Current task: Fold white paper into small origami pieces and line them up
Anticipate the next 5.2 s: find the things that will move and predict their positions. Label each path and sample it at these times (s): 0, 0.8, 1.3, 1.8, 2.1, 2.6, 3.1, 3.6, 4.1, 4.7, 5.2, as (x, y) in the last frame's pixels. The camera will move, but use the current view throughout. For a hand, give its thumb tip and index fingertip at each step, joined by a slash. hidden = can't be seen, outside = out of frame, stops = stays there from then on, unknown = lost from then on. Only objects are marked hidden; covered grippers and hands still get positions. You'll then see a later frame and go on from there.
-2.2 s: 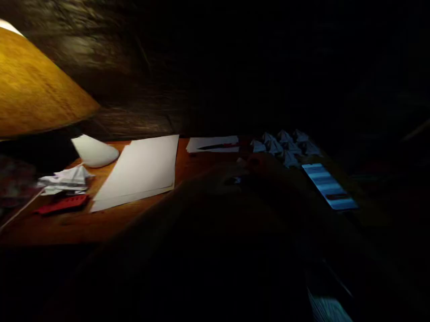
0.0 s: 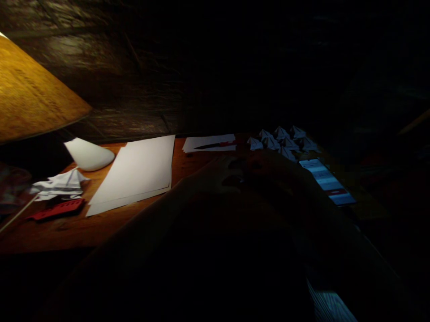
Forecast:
small white folded origami piece: (240, 175) (242, 175) (241, 176) (241, 176) (242, 176) (241, 175) (241, 176) (241, 176) (242, 175) (243, 167) (243, 168)

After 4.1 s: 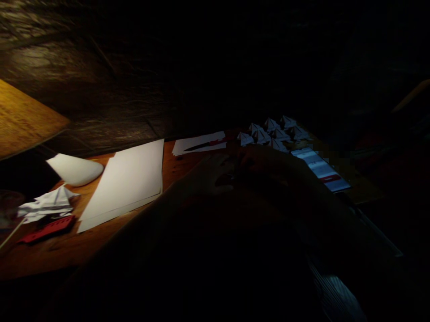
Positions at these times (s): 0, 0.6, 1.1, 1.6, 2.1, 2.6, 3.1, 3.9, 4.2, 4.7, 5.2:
left hand: (230, 188)/(235, 167) (230, 189)/(235, 172) (231, 189)/(237, 172) (231, 189)/(237, 171) (231, 188)/(238, 163) (234, 185)/(237, 162) (235, 175)/(235, 157) (235, 173)/(235, 156) (236, 175)/(235, 156) (230, 179)/(243, 167) (233, 180)/(242, 167)

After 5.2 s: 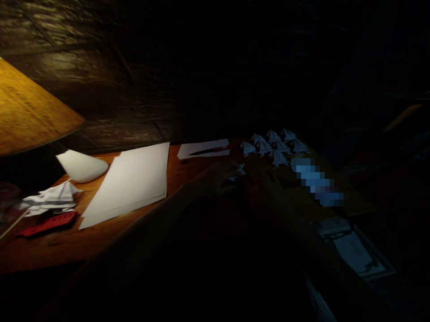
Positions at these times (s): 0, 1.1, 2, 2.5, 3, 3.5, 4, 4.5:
left hand: (235, 186)/(244, 174) (235, 186)/(242, 174) (235, 185)/(240, 172) (231, 181)/(231, 169) (232, 187)/(233, 184) (234, 187)/(240, 185) (233, 188)/(239, 189) (233, 188)/(240, 189)
right hand: (249, 187)/(243, 185) (249, 188)/(243, 183) (249, 188)/(243, 182) (243, 187)/(243, 177) (246, 187)/(240, 170) (248, 179)/(238, 170) (249, 175)/(244, 173) (251, 170)/(245, 173)

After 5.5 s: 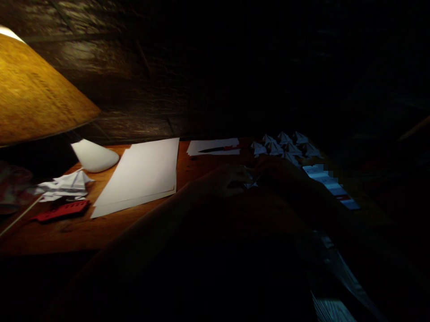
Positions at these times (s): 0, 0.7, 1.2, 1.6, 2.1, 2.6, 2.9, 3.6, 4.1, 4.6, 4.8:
left hand: (242, 190)/(255, 184) (243, 192)/(254, 184) (242, 193)/(249, 190) (243, 193)/(248, 191) (242, 195)/(249, 192) stops
right hand: (259, 172)/(255, 174) (256, 171)/(256, 174) (253, 169)/(254, 169) (252, 169)/(253, 170) (250, 169)/(251, 170) stops

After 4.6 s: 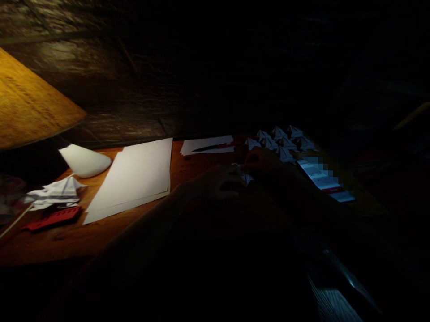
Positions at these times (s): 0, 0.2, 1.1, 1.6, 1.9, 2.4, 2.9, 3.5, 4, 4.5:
right hand: (242, 166)/(245, 165) (242, 166)/(246, 165) (242, 167)/(247, 164) (242, 167)/(247, 165) (242, 167)/(247, 164) (242, 167)/(247, 165) (247, 165)/(247, 163) (245, 164)/(247, 163) (245, 169)/(245, 164) (246, 175)/(243, 163)

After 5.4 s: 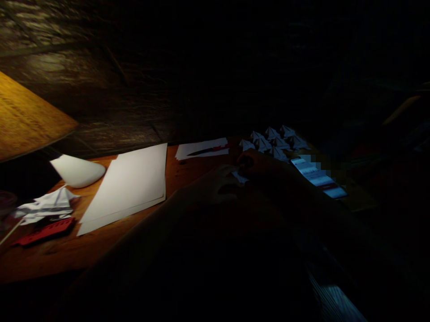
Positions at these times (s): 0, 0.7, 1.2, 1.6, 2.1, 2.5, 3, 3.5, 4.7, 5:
left hand: (235, 199)/(241, 189) (236, 199)/(247, 179) (236, 199)/(247, 179) (236, 199)/(246, 179) (235, 199)/(241, 188) stops

